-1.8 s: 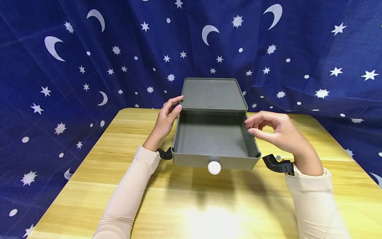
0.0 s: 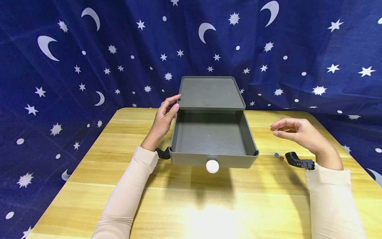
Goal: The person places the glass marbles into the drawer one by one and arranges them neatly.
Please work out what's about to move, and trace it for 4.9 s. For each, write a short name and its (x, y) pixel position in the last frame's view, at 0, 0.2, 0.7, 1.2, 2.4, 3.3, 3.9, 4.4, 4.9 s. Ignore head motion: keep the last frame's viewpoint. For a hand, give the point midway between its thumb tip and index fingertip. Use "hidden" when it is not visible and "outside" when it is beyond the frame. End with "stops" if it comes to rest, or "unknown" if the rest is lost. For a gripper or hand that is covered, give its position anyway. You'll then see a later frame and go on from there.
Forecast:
blue glass marble: (276, 155) (276, 155) (276, 155) (276, 155) (276, 155) (276, 154) (275, 154) (275, 151) (276, 140)
right hand: (280, 132) (282, 133) (283, 137) (283, 143) (282, 152) (283, 154) (282, 155) (281, 152) (283, 142)

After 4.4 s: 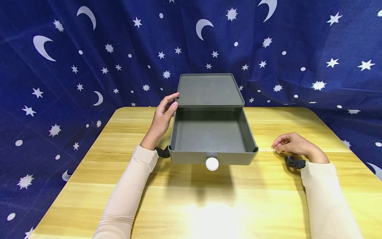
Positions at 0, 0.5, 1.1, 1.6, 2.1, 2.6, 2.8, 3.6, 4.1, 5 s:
blue glass marble: (275, 148) (275, 137) (275, 132) (275, 128) (276, 126) (273, 125) (272, 124) (264, 123) (255, 126) (245, 129)
right hand: (281, 148) (282, 139) (280, 135) (281, 130) (281, 128) (280, 127) (278, 126) (271, 126) (260, 127) (250, 132)

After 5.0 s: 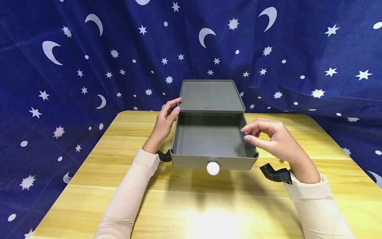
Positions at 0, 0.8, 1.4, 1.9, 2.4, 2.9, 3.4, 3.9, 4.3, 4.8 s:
blue glass marble: (245, 134) (236, 135) (226, 150) hidden hidden hidden hidden hidden hidden hidden
right hand: (251, 137) (240, 137) (241, 137) (241, 137) (251, 137) (258, 135) (263, 137) (268, 136) (273, 134) (279, 132)

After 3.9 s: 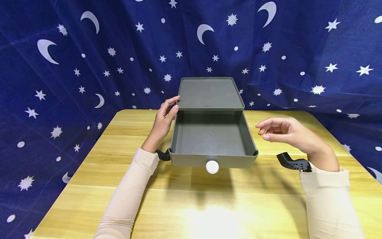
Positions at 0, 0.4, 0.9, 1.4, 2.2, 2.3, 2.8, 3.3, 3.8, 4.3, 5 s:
right hand: (268, 134) (273, 132) (279, 129) (283, 131) (288, 138) (290, 139) (289, 146) (289, 151) (288, 155) (287, 157) (287, 161)

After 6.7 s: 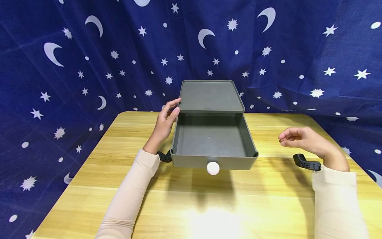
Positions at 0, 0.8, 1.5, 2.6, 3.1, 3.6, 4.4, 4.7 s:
amber glass marble: (281, 141) (278, 134) (273, 131) (261, 133) (258, 134) (253, 133) (241, 133) (238, 134)
right hand: (288, 144) (286, 136) (280, 134) (267, 135) (264, 136) (260, 136) (247, 137) (243, 138)

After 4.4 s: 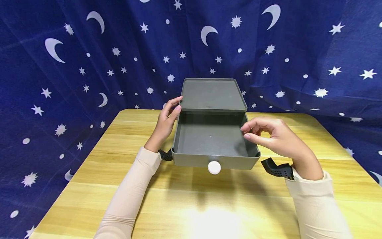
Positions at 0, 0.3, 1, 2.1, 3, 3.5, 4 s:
right hand: (250, 136) (246, 137) (250, 135) (238, 170) (219, 178) (217, 177) (216, 171)

